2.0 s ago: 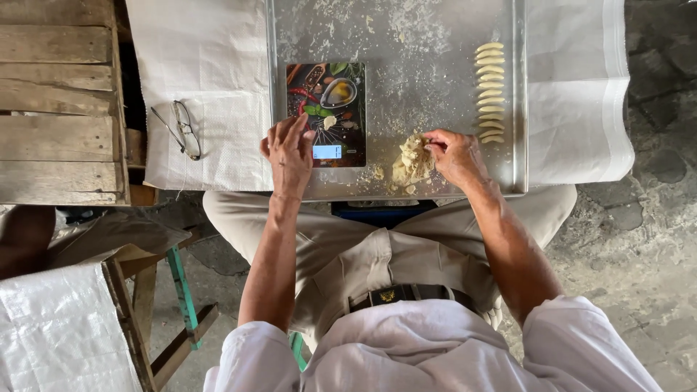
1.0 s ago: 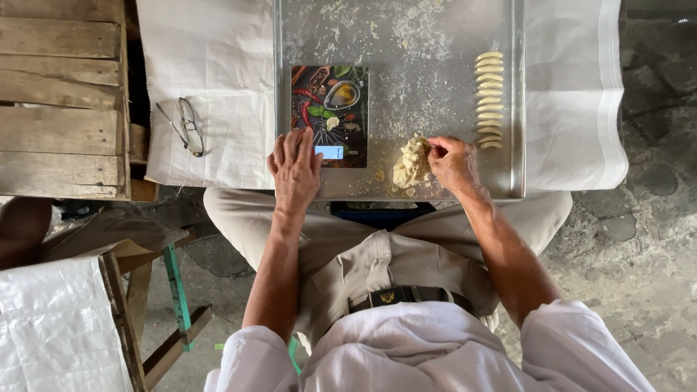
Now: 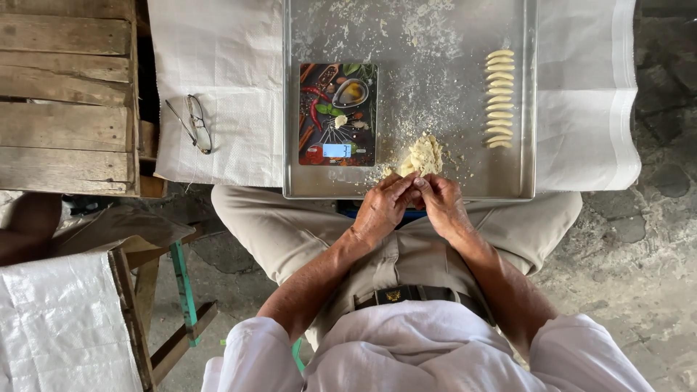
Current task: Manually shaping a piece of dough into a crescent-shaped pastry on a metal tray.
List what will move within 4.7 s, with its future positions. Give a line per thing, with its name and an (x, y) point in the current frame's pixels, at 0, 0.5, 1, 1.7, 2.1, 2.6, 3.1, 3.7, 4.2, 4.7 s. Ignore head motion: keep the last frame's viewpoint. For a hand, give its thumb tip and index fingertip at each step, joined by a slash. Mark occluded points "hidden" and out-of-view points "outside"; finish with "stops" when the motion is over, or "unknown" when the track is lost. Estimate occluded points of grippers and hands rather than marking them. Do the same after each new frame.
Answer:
tiny pale dough bit: (436, 168) (414, 184) (380, 161) (328, 127) (328, 127) (328, 127) (328, 132) (339, 137) stops
left hand: (418, 193)/(417, 173) (412, 190)/(414, 172) (410, 190)/(413, 184) (311, 137)/(320, 131) (314, 282)/(345, 267) (361, 156)/(372, 152) (324, 137)/(333, 120) (298, 121)/(299, 109) (285, 135)/(273, 113) (282, 134)/(272, 116)
right hand: (416, 180)/(411, 194) (415, 184)/(413, 184) (413, 185)/(413, 196) (427, 170)/(424, 183) (418, 171)/(415, 183) (421, 170)/(417, 181) (422, 173)/(418, 183) (432, 168)/(428, 175) (452, 155)/(449, 163) (451, 156)/(448, 163)

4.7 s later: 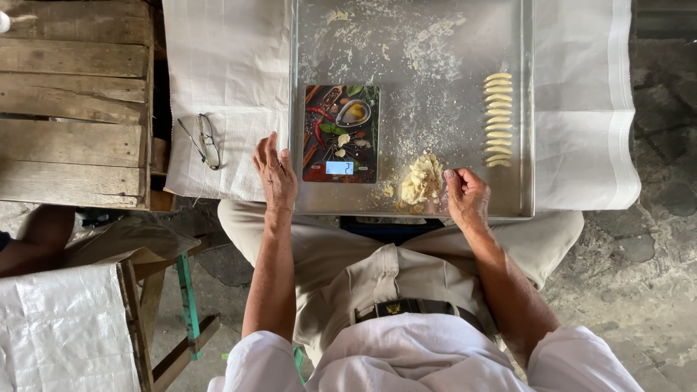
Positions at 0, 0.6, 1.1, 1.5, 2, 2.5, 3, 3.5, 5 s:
small pale dough piece: (343, 139) (343, 139) (337, 148) (337, 139) (337, 127) (340, 129) (376, 162) (421, 203) (402, 198)
tiny pale dough bit: (340, 152) (340, 152) (340, 152) (337, 135) (335, 114) hidden hidden hidden hidden
left hand: (285, 151)/(275, 133) (329, 148)/(342, 132) (328, 147)/(339, 140) (339, 142)/(339, 133) (331, 126)/(329, 120) (340, 132)/(337, 125) (396, 179)/(398, 178) (426, 216)/(424, 190) (405, 199)/(405, 191)
right hand: (449, 172)/(446, 179) (448, 172)/(446, 179) (447, 171)/(446, 179) (451, 171)/(447, 178) (449, 171)/(446, 179) (452, 170)/(448, 179) (412, 187)/(414, 178) (422, 196)/(420, 202) (408, 200)/(407, 196)

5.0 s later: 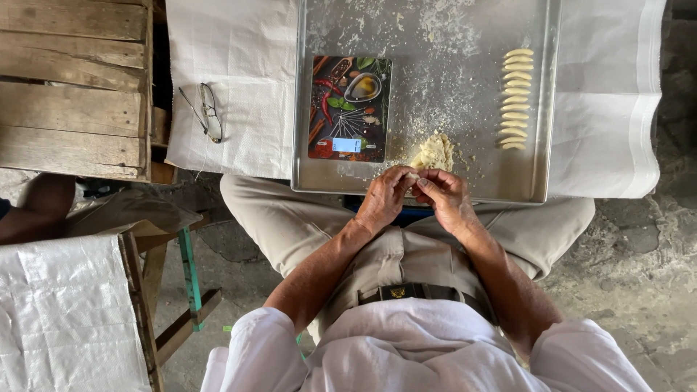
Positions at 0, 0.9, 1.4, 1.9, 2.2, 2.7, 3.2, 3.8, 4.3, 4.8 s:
small pale dough piece: (413, 176) (300, 149) hidden hidden hidden (436, 172) (441, 167) hidden hidden hidden
left hand: (416, 178)/(417, 170) (298, 149)/(297, 140) (395, 190)/(395, 186) (397, 194)/(400, 185) (402, 195)/(403, 181) (363, 190)/(331, 169) (336, 164)/(323, 153) (406, 187)/(406, 165) (361, 185)/(333, 159) (366, 191)/(346, 169)
right hand: (419, 179)/(418, 175) (361, 177)/(370, 148) (392, 183)/(383, 187) (399, 187)/(396, 190) (401, 185)/(399, 185) (438, 170)/(436, 173) (443, 164)/(446, 159) (406, 177)/(405, 177) (419, 167)/(415, 173) (421, 166)/(417, 173)

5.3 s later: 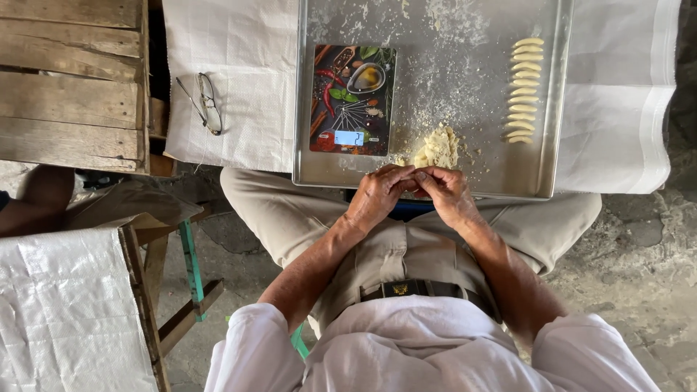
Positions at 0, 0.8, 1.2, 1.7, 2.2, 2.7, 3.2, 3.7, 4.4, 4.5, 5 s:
left hand: (414, 182)/(417, 167) (358, 116)/(353, 113) (345, 99)/(339, 87) (291, 101)/(299, 83) (292, 103)/(301, 85) (292, 102)/(302, 85) (323, 101)/(318, 87) (353, 105)/(351, 95) (354, 100)/(351, 94) (360, 107)/(364, 106) (423, 181)/(428, 172)
right hand: (412, 173)/(407, 180) (432, 162)/(433, 163) (439, 158)/(438, 160) (440, 157)/(438, 160) (441, 156)/(439, 158) (442, 156)/(439, 158) (442, 158)/(439, 160) (445, 156)/(441, 158) (440, 159)/(438, 160) (432, 162)/(436, 158) (421, 178)/(420, 177)

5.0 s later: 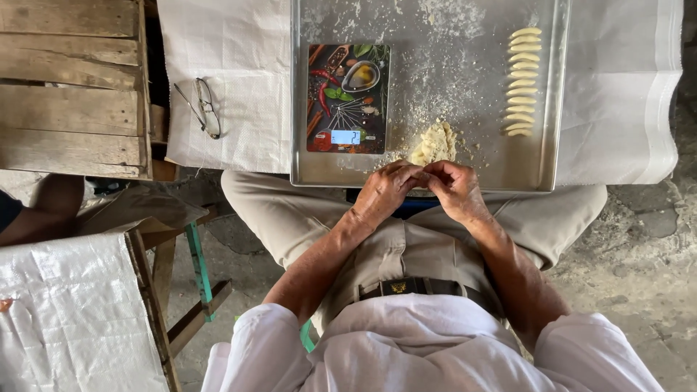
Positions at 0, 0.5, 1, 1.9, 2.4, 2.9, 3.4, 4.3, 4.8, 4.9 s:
small pale dough piece: hidden (430, 176) hidden hidden hidden hidden hidden (461, 164) (462, 155) (462, 154)
left hand: (420, 177)/(424, 167) (424, 177)/(428, 166) (433, 191)/(439, 165) (425, 184)/(432, 174) (417, 181)/(420, 162) (433, 194)/(433, 171) (422, 179)/(426, 174) (417, 191)/(386, 159) stops
right hand: (416, 174)/(416, 173) (433, 174)/(431, 174) (429, 180)/(434, 174) (426, 180)/(423, 179) (439, 171)/(428, 183) (432, 179)/(437, 174) (426, 183)/(426, 173) (457, 160)/(459, 157) (478, 138)/(475, 129) (483, 138)/(478, 127)

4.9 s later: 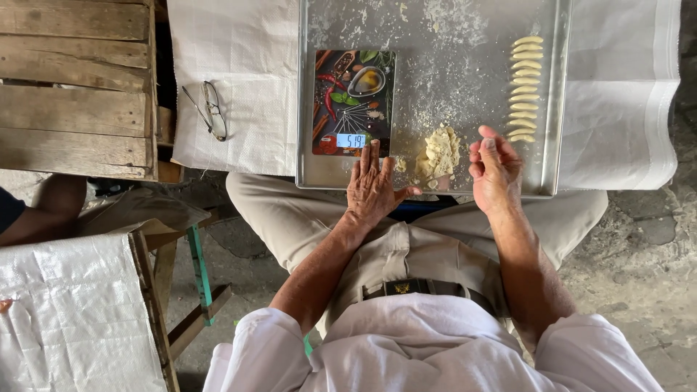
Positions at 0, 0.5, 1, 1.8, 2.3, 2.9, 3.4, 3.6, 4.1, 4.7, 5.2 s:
small pale dough piece: (467, 157) (468, 149) (478, 146) (483, 148) (468, 154) (433, 182) (434, 187) (438, 186) (432, 188) (432, 183) (436, 175)
left hand: (421, 192)/(390, 161) (420, 190)/(389, 158) (420, 191)/(390, 159) (421, 197)/(391, 165) (424, 198)/(417, 183) (429, 176)/(436, 187) (437, 177)/(433, 190) (441, 183)/(443, 184) (431, 179)/(432, 191) (428, 175)/(436, 187) (444, 189)/(437, 168)
right hand: (489, 141)/(484, 131) (468, 149)/(473, 138) (480, 142)/(481, 138) (489, 142)/(484, 138) (469, 152)/(463, 145) (437, 182)/(435, 178) (421, 192)/(429, 174) (435, 183)/(437, 175) (439, 184)/(434, 181) (439, 179)/(438, 175) (447, 170)/(447, 165)

